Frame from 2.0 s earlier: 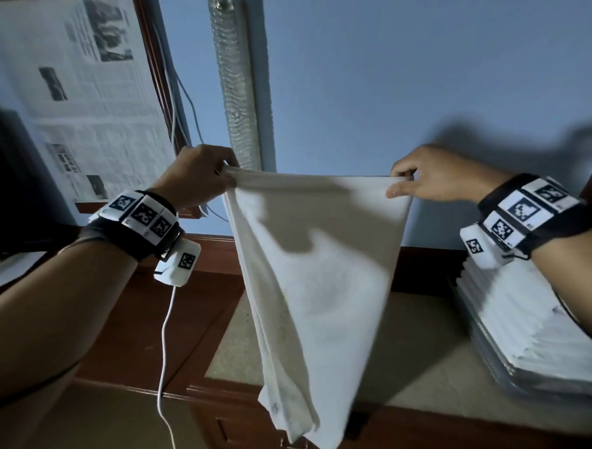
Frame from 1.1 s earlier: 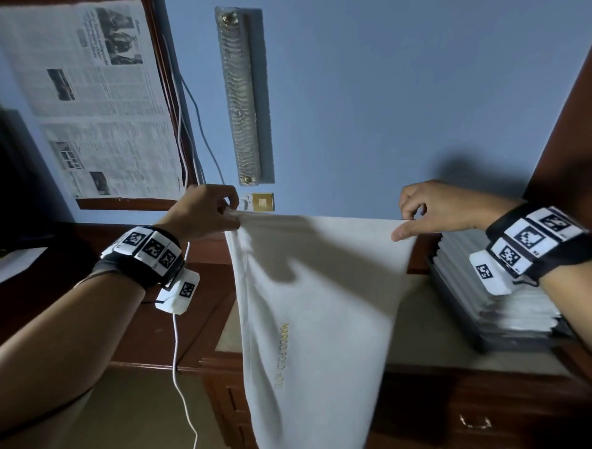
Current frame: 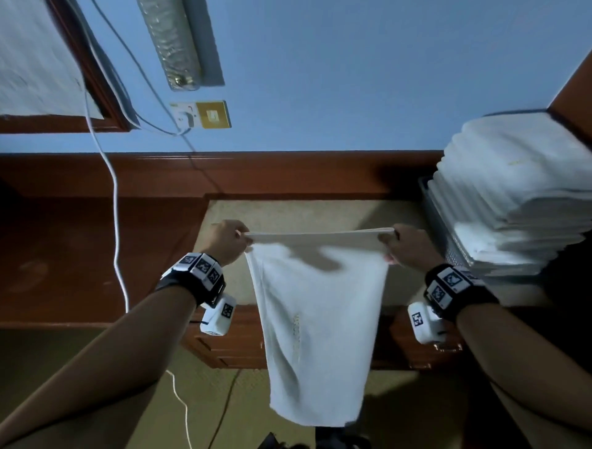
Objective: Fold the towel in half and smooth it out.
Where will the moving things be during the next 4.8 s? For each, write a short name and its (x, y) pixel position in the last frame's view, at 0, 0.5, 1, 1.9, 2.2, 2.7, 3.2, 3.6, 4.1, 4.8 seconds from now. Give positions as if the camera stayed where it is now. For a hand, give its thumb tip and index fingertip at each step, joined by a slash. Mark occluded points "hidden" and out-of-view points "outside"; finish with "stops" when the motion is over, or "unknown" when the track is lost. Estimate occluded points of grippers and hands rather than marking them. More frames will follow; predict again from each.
white towel with gold lettering: (317, 322) (320, 265) (320, 260) (320, 264) (319, 263) (319, 269) (319, 270) (324, 273) (324, 272) (324, 281)
left hand: (249, 239)/(250, 240) (275, 203)/(273, 199) (278, 207)/(278, 205) (282, 245)/(272, 234) (276, 286)/(272, 281) (279, 318)/(278, 328) (275, 319)/(269, 326) (290, 325)/(293, 325) (277, 336)/(283, 337) (292, 352)/(287, 345)
right hand: (378, 238)/(385, 248) (359, 197)/(360, 198) (348, 201)/(351, 202) (353, 237)/(354, 223) (358, 275)/(359, 257) (373, 314)/(379, 320) (372, 316)/(379, 322) (374, 321)/(381, 320) (384, 323)/(382, 328) (371, 331)/(374, 333)

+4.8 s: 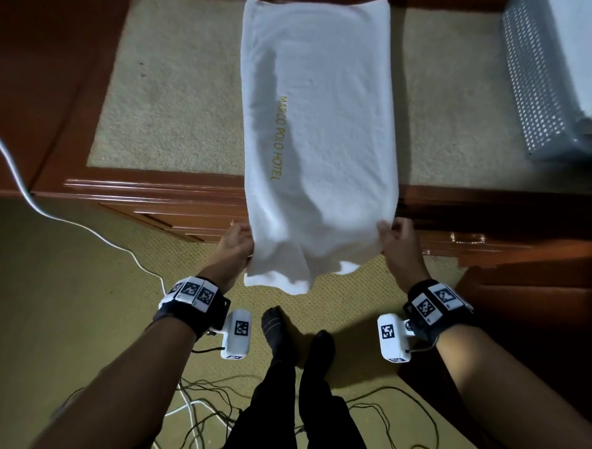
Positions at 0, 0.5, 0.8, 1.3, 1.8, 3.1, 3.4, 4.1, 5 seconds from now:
white towel with gold lettering: (319, 144) (315, 142) (313, 143) (313, 148) (316, 146) (310, 157) (310, 161) (311, 159) (314, 157)
left hand: (264, 242)/(259, 232) (278, 273)/(276, 272) (271, 277)/(275, 266) (265, 262)/(261, 271) (254, 286)/(250, 272) (220, 310)/(224, 298) (217, 282)/(230, 291) (239, 287)/(241, 287) (240, 289)/(253, 289)
right hand: (380, 220)/(383, 222) (288, 249)/(300, 233) (291, 247)/(296, 246) (329, 254)/(307, 237) (312, 262)/(293, 261) (237, 287)/(233, 267) (247, 303)/(232, 297) (269, 317)/(261, 289) (298, 297)/(294, 279)

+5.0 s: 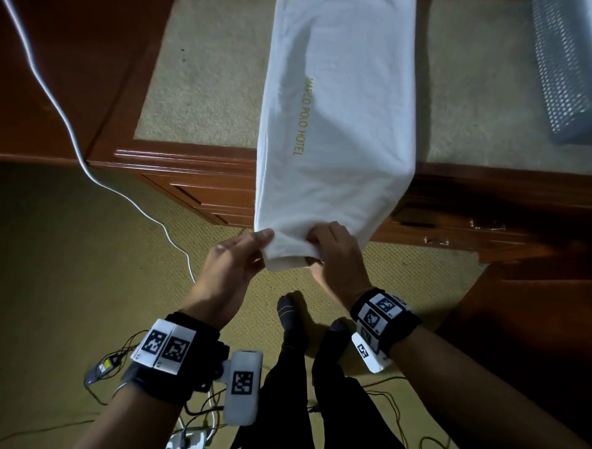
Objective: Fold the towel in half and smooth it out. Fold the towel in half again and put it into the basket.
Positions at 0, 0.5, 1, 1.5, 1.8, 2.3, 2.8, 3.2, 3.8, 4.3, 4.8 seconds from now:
white towel with gold lettering: (338, 125) (334, 134) (337, 132) (336, 124) (339, 116) (340, 108) outside hidden (369, 74) (346, 90) (345, 83)
left hand: (266, 235)/(277, 243) (248, 258)/(250, 267) (263, 263)/(258, 268) (268, 238)/(259, 232) (266, 173)/(253, 179) (261, 172)/(256, 177) outside unknown
right hand: (316, 260)/(313, 242) (397, 278)/(395, 259) (387, 282)/(389, 269) (402, 258)/(399, 247) (393, 190)/(405, 199) (411, 189)/(411, 196) outside unknown

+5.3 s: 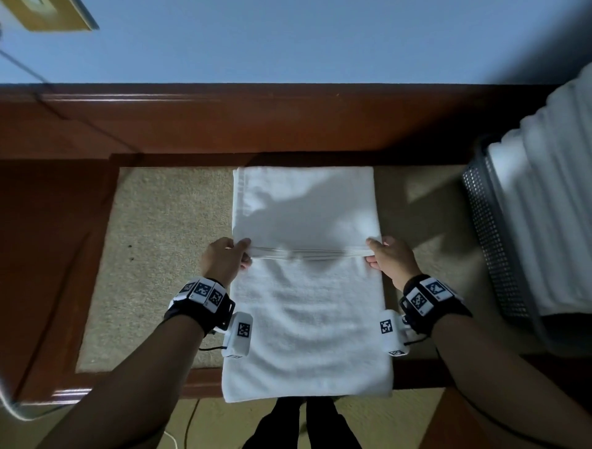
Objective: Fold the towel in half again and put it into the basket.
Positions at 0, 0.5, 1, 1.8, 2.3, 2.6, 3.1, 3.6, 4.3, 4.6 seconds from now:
white towel with gold lettering: (307, 280) (309, 281) (308, 280) (307, 281) (307, 281) (308, 281) (312, 304) (318, 305) (307, 241) (306, 239)
left hand: (248, 240)/(245, 254) (246, 238)/(245, 243) (250, 240)/(242, 259) (291, 256)/(283, 224) (251, 296)/(233, 260) (252, 335)/(235, 316) (247, 406)/(249, 398) (212, 348)/(230, 350) (243, 200)/(233, 207) (241, 203)/(228, 195)
right hand: (368, 237)/(371, 245) (370, 238)/(371, 243) (371, 238)/(373, 247) (319, 258)/(323, 229) (361, 302)/(378, 262) (365, 339)/(387, 316) (385, 393)/(400, 361) (420, 364)/(405, 338) (364, 201)/(367, 216) (350, 212)/(363, 194)

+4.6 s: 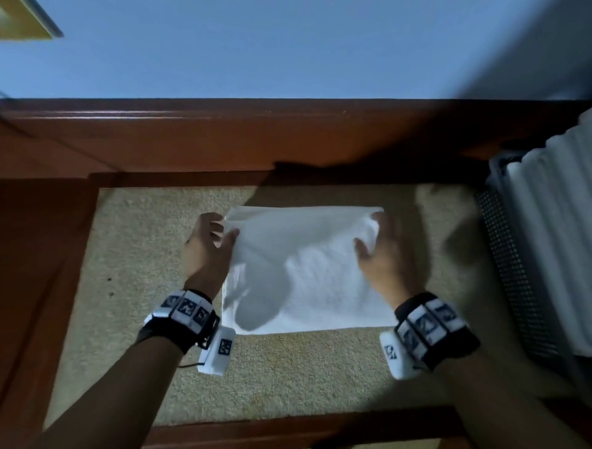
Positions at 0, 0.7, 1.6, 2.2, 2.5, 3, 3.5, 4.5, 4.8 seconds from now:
white towel with gold lettering: (307, 268) (316, 265) (337, 258) (428, 298) (457, 241) hidden hidden outside outside
left hand: (235, 230)/(220, 221) (246, 233)/(231, 209) (335, 262)/(335, 239) (212, 227)/(278, 279) (460, 59)/(518, 169) unknown
right hand: (357, 240)/(371, 220) (370, 232)/(379, 208) (366, 284)/(381, 155) (516, 234)/(480, 146) outside unknown

